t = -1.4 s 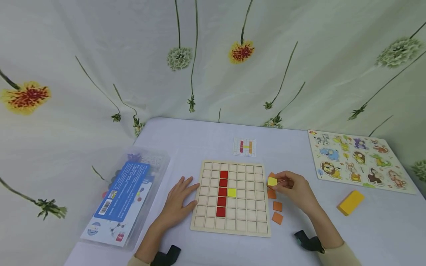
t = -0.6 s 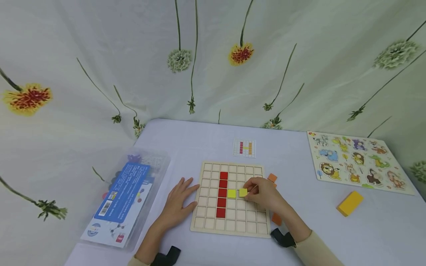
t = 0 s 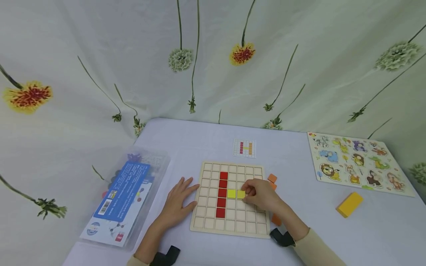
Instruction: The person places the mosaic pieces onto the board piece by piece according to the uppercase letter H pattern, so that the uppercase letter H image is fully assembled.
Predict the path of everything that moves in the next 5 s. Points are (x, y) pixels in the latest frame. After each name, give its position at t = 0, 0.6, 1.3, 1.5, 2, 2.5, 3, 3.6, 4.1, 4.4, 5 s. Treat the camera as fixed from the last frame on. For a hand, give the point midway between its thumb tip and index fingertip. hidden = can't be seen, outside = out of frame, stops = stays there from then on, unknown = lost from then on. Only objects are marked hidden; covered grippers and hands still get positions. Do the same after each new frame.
orange square mosaic tile: (272, 178) (272, 178) (272, 178) (272, 178) (272, 178) (273, 177) (276, 173) (265, 170) (251, 175) stops
right hand: (234, 196) (254, 177) (267, 171) (266, 174) (264, 177) (266, 177) (269, 172) (258, 170) (244, 176) (243, 178) (255, 172)

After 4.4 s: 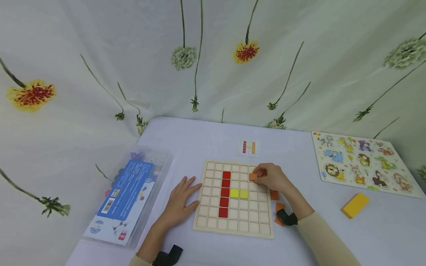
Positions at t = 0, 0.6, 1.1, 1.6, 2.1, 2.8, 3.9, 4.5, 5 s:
orange square mosaic tile: (275, 186) (275, 186) (275, 186) (275, 186) (275, 186) (275, 187) (267, 180) (253, 185) (253, 186)
right hand: (246, 177) (259, 172) (272, 174) (271, 180) (269, 183) (268, 186) (261, 181) (248, 185) (252, 184)

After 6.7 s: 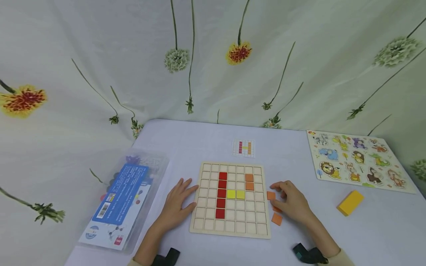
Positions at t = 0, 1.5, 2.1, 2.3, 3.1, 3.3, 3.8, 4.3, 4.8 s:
orange square mosaic tile: (271, 196) (257, 191) (250, 195) stops
orange square mosaic tile: (276, 208) (276, 208) (276, 208) (276, 208) (276, 208) (276, 208) (276, 208) (280, 204) (284, 197)
right hand: (263, 194) (250, 192) (243, 196) (246, 194) (274, 195) (273, 198) (271, 201) (272, 204) (276, 198)

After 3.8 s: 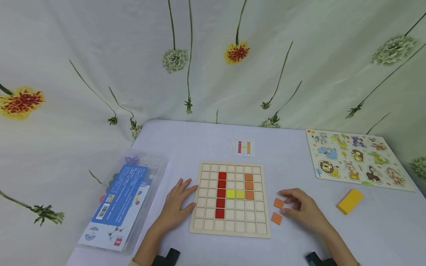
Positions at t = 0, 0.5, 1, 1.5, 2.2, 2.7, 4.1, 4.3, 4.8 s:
orange square mosaic tile: (279, 203) (279, 203) (283, 197) (270, 198) (251, 204) stops
right hand: (270, 200) (271, 203) (276, 197) (264, 198) (245, 204) (249, 200) (268, 219) (268, 220) (270, 216)

